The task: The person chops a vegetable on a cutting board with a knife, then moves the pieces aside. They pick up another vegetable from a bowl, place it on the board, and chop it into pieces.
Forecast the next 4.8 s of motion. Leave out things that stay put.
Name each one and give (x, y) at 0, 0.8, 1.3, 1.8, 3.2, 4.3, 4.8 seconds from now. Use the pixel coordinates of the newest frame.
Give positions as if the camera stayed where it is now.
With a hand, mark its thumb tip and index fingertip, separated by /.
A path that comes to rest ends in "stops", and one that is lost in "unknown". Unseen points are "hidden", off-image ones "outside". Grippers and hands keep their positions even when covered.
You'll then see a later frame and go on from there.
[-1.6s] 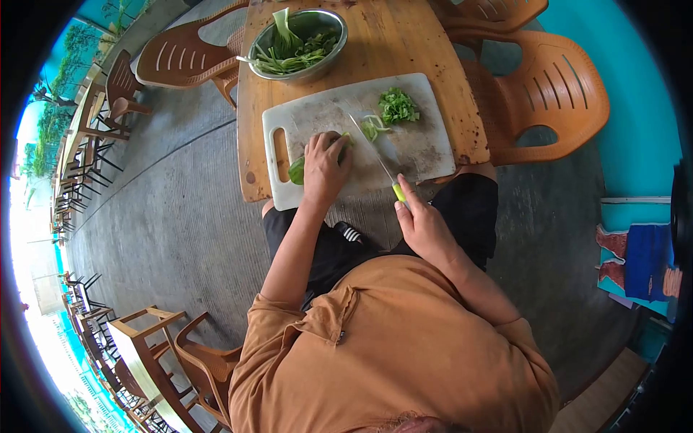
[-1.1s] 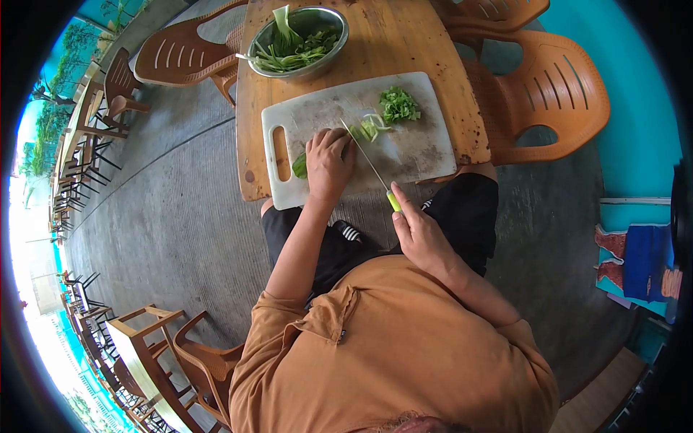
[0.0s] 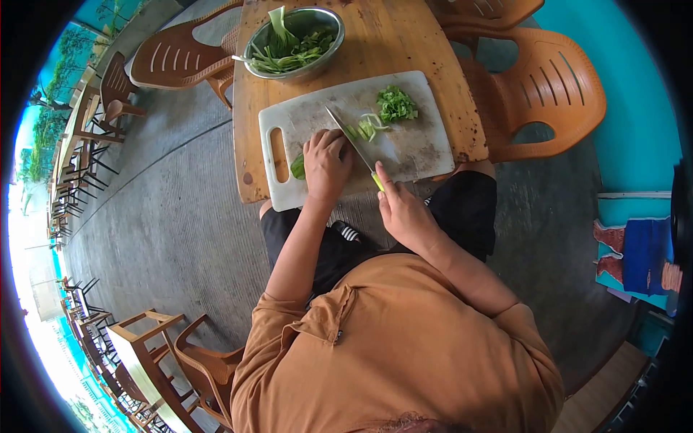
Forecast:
knife with green handle: (363, 158) (371, 172) (373, 172) (366, 167) (375, 175) (372, 167) (389, 164)
leafy green vegetable bunch: (300, 166) (300, 165) (300, 165) (300, 166) (301, 166) (334, 147) (345, 141)
right hand: (378, 195)/(381, 159) (391, 207)/(390, 176) (390, 211)/(390, 178) (380, 204)/(384, 168) (393, 213)/(394, 183) (389, 199)/(390, 167) (406, 200)/(407, 169)

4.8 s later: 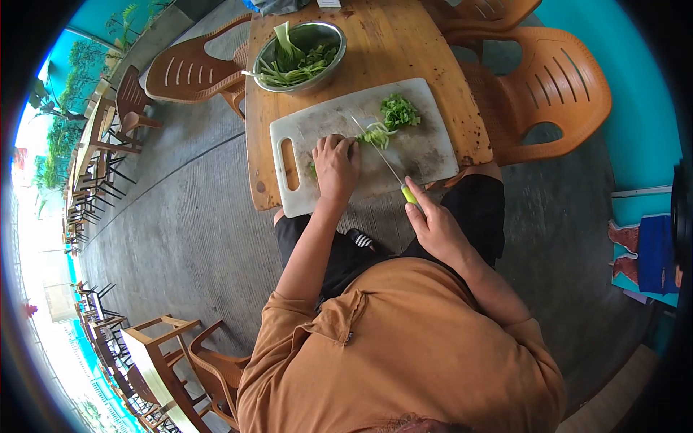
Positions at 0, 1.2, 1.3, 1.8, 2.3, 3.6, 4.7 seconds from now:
knife with green handle: (391, 169) (376, 173) (372, 168) (388, 169) (384, 179) (372, 170) (383, 179)
right hand: (408, 204)/(408, 174) (391, 205)/(392, 176) (388, 200)/(389, 170) (404, 201)/(405, 172) (401, 211)/(402, 182) (387, 203)/(390, 172) (400, 212)/(401, 183)

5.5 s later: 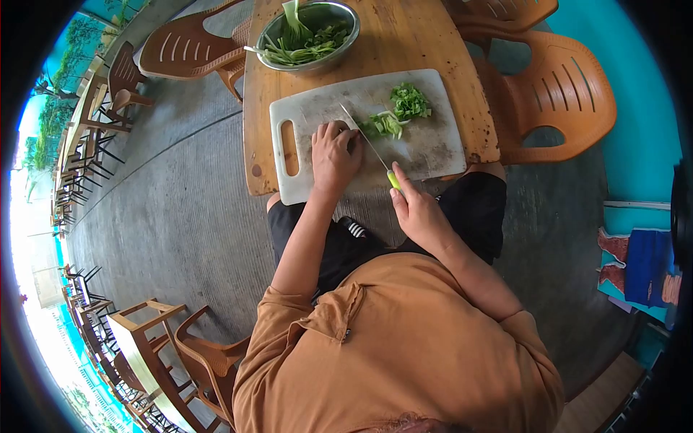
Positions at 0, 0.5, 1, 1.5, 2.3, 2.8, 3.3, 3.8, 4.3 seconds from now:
knife with green handle: (378, 156) (390, 164) (388, 174) (385, 174) (388, 163) (398, 164) (394, 173) (388, 175) (383, 172)
right hand: (392, 191)/(396, 161) (407, 202)/(408, 173) (404, 209)/(405, 179) (401, 209)/(402, 180) (401, 197)/(405, 168) (412, 201)/(414, 172) (410, 210)/(411, 180) (405, 214)/(406, 183) (398, 209)/(402, 177)

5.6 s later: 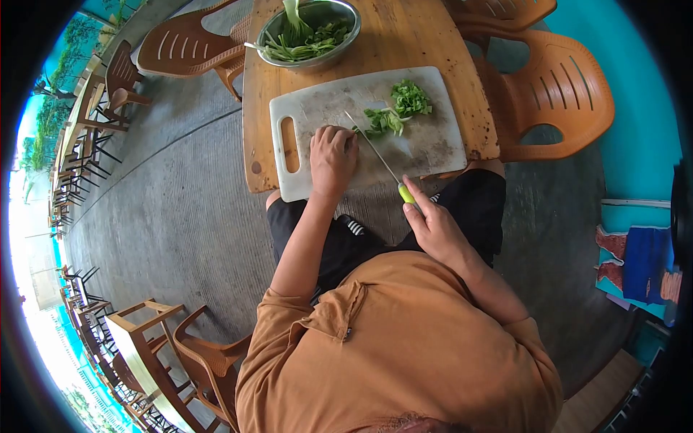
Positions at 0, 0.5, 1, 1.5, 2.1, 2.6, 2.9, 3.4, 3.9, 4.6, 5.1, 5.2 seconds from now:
knife with green handle: (388, 167) (386, 171) (377, 164) (391, 157) (401, 159) (393, 169) (391, 169) (384, 160) (375, 145) (394, 172) stops
right hand: (406, 204)/(406, 175) (404, 207)/(404, 175) (392, 201)/(396, 168) (405, 193)/(408, 163) (417, 196)/(417, 168) (410, 204)/(412, 175) (408, 205)/(410, 174) (400, 195)/(401, 166) (390, 177)/(392, 150) (412, 207)/(411, 182) (407, 209)/(407, 182) (406, 207)/(406, 180)

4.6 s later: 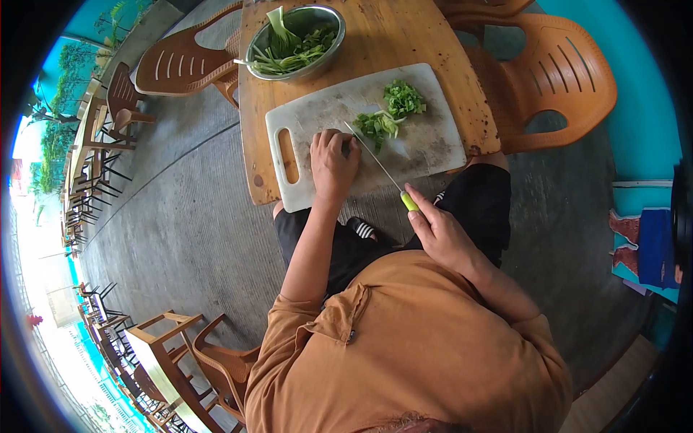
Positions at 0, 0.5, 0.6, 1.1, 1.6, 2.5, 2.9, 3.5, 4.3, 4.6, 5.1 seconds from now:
knife with green handle: (390, 176) (387, 178) (385, 176) (366, 151) (385, 169) (384, 161) (388, 161) (390, 174) (379, 168) (374, 155) (387, 170)
right hand: (409, 211)/(408, 185) (405, 213)/(404, 185) (404, 211)/(403, 183) (383, 182)/(384, 156) (406, 203)/(404, 177) (401, 195)/(401, 167) (407, 197)/(406, 170) (411, 209)/(409, 184) (395, 202)/(397, 172) (388, 188)/(389, 160) (406, 206)/(405, 180)

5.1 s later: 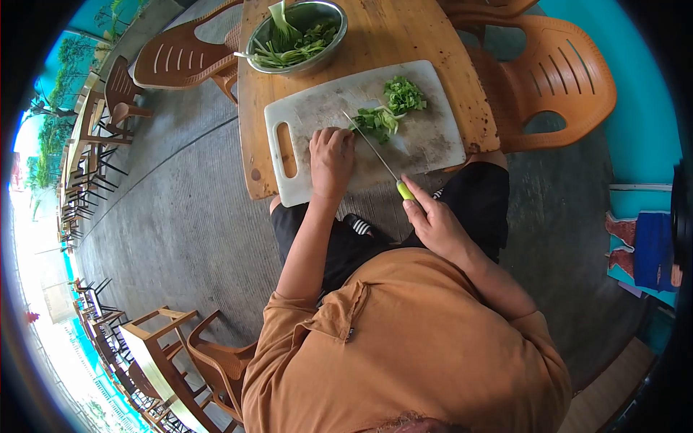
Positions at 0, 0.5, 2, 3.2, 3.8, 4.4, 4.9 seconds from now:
knife with green handle: (387, 166) (386, 172) (381, 165) (367, 158) (384, 157) (384, 168) (369, 151)
leafy green vegetable bunch: (351, 131) (343, 143) (343, 144) (340, 146) (342, 143) (344, 140) hidden
right hand: (405, 202)/(404, 176) (405, 206)/(404, 180) (400, 198)/(398, 170) (385, 192)/(386, 164) (401, 192)/(401, 164) (401, 203)/(401, 179) (386, 184)/(386, 157)

